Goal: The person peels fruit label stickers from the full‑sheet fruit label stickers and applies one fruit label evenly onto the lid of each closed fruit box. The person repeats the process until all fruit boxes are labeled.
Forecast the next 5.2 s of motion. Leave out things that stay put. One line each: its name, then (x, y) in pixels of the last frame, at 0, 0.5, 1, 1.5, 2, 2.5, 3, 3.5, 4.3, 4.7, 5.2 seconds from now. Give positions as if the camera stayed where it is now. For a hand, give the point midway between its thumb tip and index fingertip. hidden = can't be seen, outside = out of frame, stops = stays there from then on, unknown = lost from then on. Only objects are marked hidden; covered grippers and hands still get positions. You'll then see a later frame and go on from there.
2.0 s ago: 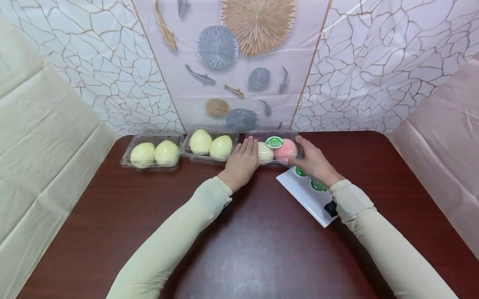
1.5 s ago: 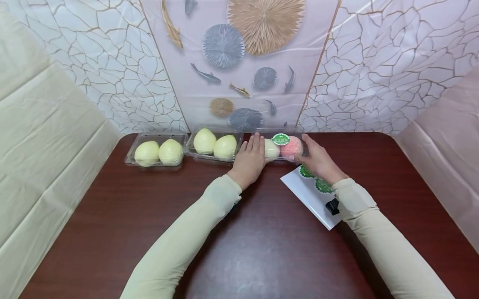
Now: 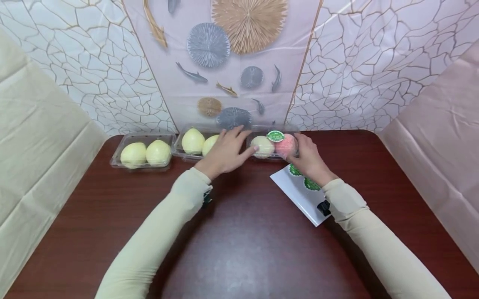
clear box with two yellow pears: (203, 145) (204, 146) (204, 146) (205, 147) (207, 158) (213, 168) (215, 172) (224, 182) (246, 199) (248, 200) (249, 201)
left hand: (258, 138) (217, 128) (213, 130) (213, 130) (214, 140) (186, 152) (188, 179) (194, 196) (208, 212) (213, 216) (214, 217)
right hand: (295, 144) (245, 159) (230, 145) (225, 149) (228, 160) (238, 172) (242, 179) (257, 187) (281, 210) (284, 213) (303, 198)

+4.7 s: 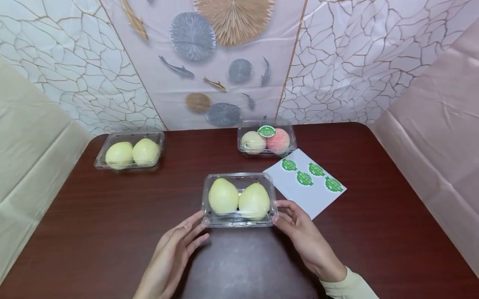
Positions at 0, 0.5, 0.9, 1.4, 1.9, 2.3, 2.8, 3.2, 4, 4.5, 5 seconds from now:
white sheet of green fruit labels: (305, 182) (305, 182) (305, 184) (304, 186) (313, 175) (339, 148) (271, 175) (248, 191) (243, 216) (270, 199) (268, 220)
round green fruit label sticker: (333, 185) (333, 185) (332, 184) (333, 189) (341, 184) (353, 181) (297, 213) (278, 220) (231, 254) (238, 214) (231, 221)
left hand: (203, 217) (205, 218) (202, 216) (198, 217) (202, 219) (223, 230) (260, 233) (236, 215) (210, 200) (218, 205) (242, 228)
right hand: (276, 211) (295, 195) (325, 186) (329, 191) (334, 183) (340, 166) (280, 195) (267, 206) (254, 243) (259, 221) (248, 236)

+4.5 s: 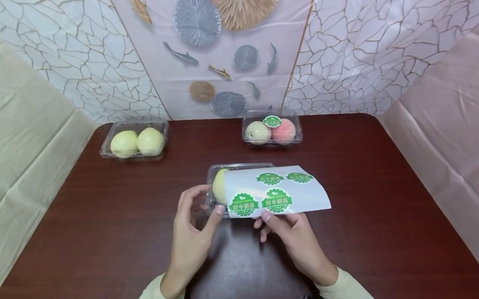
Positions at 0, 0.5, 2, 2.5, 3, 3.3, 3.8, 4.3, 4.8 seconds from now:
white sheet of green fruit labels: (275, 190) (274, 212) (302, 146) (320, 159) (321, 164) (313, 186) (306, 179) stops
round green fruit label sticker: (243, 205) (236, 212) (232, 214) (234, 214) (235, 213) (236, 212) (236, 212) (229, 204) (242, 210)
left hand: (223, 195) (247, 219) (225, 210) (226, 211) (228, 210) (229, 210) (229, 210) (223, 210) (247, 227)
right hand: (264, 213) (252, 228) (296, 187) (318, 179) (323, 187) (305, 219) (295, 207) (247, 235) (254, 218)

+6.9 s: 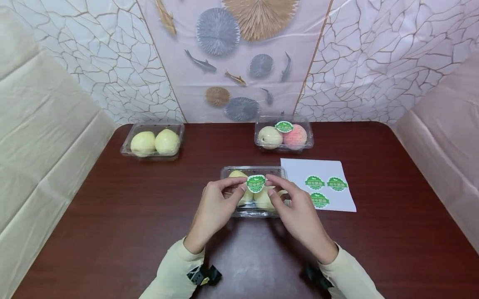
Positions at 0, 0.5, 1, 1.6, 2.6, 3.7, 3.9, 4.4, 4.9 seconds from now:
clear box with two yellow pears: (254, 191) (254, 191) (254, 191) (254, 191) (254, 190) (245, 180) (239, 177) (226, 168) (222, 151)
round green fruit label sticker: (256, 184) (256, 183) (256, 184) (255, 185) (255, 185) (244, 176) (237, 172) (225, 163) (222, 145)
left hand: (252, 183) (254, 184) (255, 185) (254, 185) (238, 177) (237, 182) (231, 179) (221, 172) (219, 159)
right hand: (271, 184) (269, 190) (267, 190) (266, 192) (285, 183) (270, 182) (262, 178) (247, 173) (244, 162)

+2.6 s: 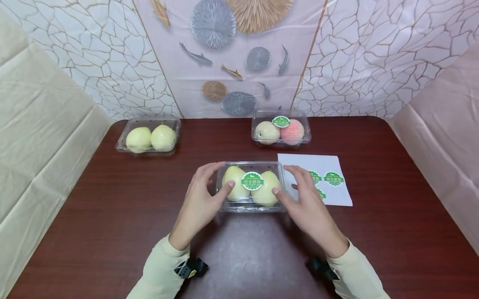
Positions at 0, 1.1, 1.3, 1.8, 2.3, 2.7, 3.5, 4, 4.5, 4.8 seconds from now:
clear box with two yellow pears: (251, 186) (242, 176) (236, 173) (222, 164) (218, 147) (222, 137) (226, 128) stops
round green fruit label sticker: (252, 181) (241, 172) (234, 168) (222, 159) (218, 141) (221, 131) (225, 120) stops
left hand: (234, 173) (234, 178) (228, 175) (217, 168) (216, 155) (219, 145) (223, 133) (224, 140) (225, 141) (226, 136)
right hand: (282, 178) (267, 178) (259, 174) (244, 168) (241, 158) (239, 159) (239, 151) (243, 146) (267, 135) (276, 126)

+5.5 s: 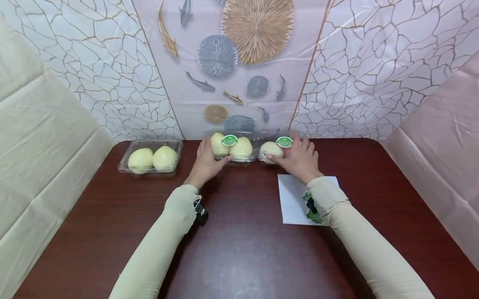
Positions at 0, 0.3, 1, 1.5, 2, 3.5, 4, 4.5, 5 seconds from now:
clear box with pink and pale peaches: (284, 149) (291, 150) (302, 150) stops
clear box with two yellow pears: (231, 147) (237, 147) (247, 150) stops
clear box with two yellow pears: (152, 158) (152, 158) (152, 158) (152, 158) (152, 158) (153, 159) (163, 165) (172, 171) (174, 175)
round green fruit label sticker: (229, 140) (236, 141) (247, 143) stops
left hand: (224, 146) (231, 148) (241, 149) (240, 151) (236, 151) (163, 145) (168, 149) (148, 160) (150, 184)
right hand: (286, 144) (294, 144) (305, 145) (310, 145) (303, 143) (195, 175) (187, 171) (196, 178) (201, 185)

